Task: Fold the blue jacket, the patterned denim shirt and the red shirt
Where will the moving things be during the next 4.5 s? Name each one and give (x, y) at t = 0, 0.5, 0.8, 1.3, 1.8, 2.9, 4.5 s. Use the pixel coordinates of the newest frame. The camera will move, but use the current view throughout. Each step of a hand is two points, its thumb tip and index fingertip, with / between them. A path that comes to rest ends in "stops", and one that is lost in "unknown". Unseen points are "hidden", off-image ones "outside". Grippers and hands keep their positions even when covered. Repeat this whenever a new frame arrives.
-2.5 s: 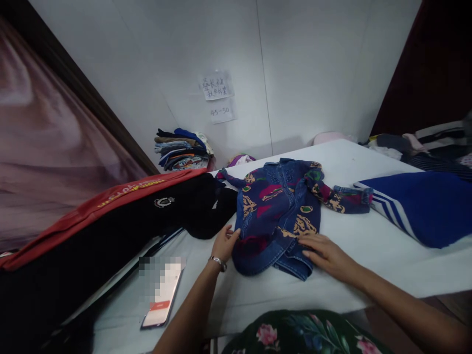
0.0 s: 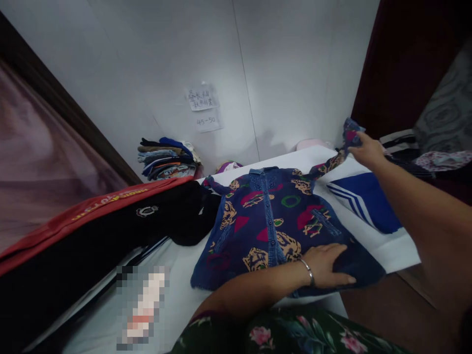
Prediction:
black garment with white crest: (90, 261) (90, 261) (90, 261) (90, 261) (90, 261) (90, 261) (60, 271)
left hand: (356, 286)/(345, 246) (269, 227)/(268, 218) (223, 223)/(217, 222) (218, 248)/(220, 245) (213, 261)/(210, 257) (244, 223)/(235, 213) (123, 218)/(113, 213)

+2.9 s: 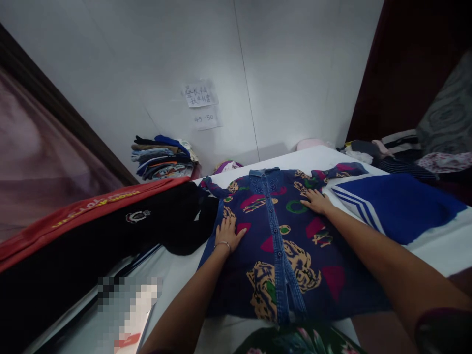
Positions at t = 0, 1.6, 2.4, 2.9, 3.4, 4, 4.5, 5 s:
black garment with white crest: (83, 264) (33, 290) (61, 277) stops
left hand: (244, 228)/(235, 218) (111, 225)/(101, 219) (221, 237)/(216, 237) (212, 258)/(208, 261) (203, 277)/(200, 271) (303, 340)/(295, 287) (276, 303)/(274, 275) (213, 251)/(208, 256)
right hand: (299, 200)/(301, 192) (306, 202)/(306, 196) (303, 201)/(305, 194) (336, 223)/(332, 213) (371, 261)/(361, 243) (363, 246)/(358, 228) (365, 251)/(356, 233) (340, 217)/(341, 207)

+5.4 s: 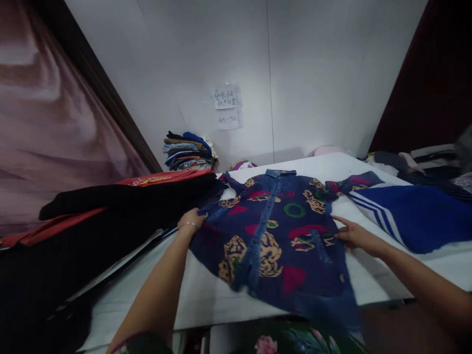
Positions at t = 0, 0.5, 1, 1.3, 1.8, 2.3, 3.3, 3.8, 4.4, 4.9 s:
patterned denim shirt: (269, 228) (265, 229) (261, 226) (263, 226) (263, 222) (254, 224) (292, 236) (287, 232) (282, 226) (277, 217)
left hand: (208, 214)/(201, 215) (238, 223)/(237, 218) (317, 312)/(310, 272) (304, 289)/(308, 278) (240, 276)/(242, 267) (217, 249)/(229, 253) (232, 272)/(235, 262) unknown
right hand: (332, 237)/(330, 217) (339, 199)/(330, 188) (340, 187)/(337, 187) (357, 183)/(353, 182) (360, 163)/(356, 161) (292, 170)/(288, 167) (396, 225)/(391, 222) (330, 188)/(330, 186) (321, 186)/(322, 183) (321, 196)/(319, 196)

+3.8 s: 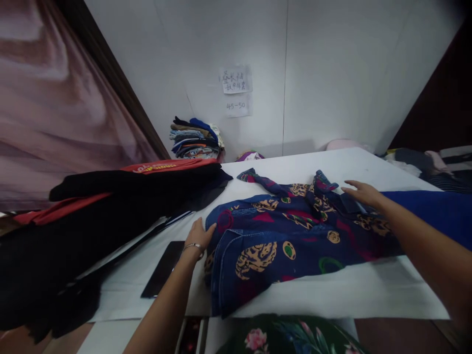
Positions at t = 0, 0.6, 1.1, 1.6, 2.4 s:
patterned denim shirt: (290, 228) (285, 222) (280, 212) stops
right hand: (343, 188)/(343, 186) (332, 185)/(333, 182) (332, 197)/(329, 196) (350, 230)/(348, 219) (339, 223)/(343, 214)

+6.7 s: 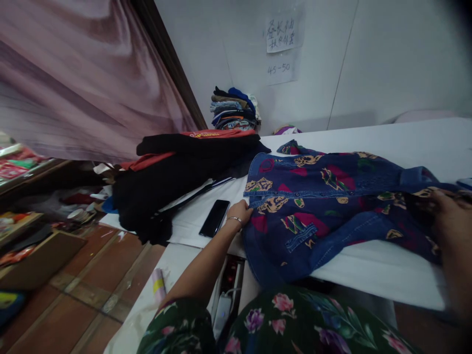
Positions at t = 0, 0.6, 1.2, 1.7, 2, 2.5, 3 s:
left hand: (250, 210)/(248, 210) (246, 198)/(249, 200) (254, 199)/(254, 198) (247, 199)/(247, 200) (244, 198)/(243, 205) (246, 196)/(244, 201) (244, 193)/(243, 197)
right hand: (428, 196)/(434, 193) (428, 197)/(430, 193) (425, 196)/(424, 191) (426, 197)/(427, 194) stops

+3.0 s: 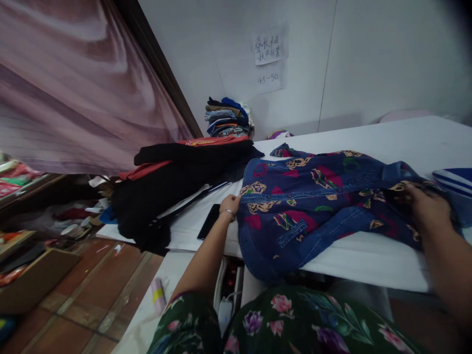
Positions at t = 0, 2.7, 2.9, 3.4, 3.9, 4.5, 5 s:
patterned denim shirt: (314, 202) (325, 204) (323, 205) (320, 195) (307, 192) (311, 188) (309, 187)
left hand: (240, 196)/(239, 201) (248, 264)/(260, 265) (240, 262)/(251, 265) (248, 201)/(250, 202) (240, 199)/(239, 201) (246, 207)/(241, 197) (240, 199)/(239, 192)

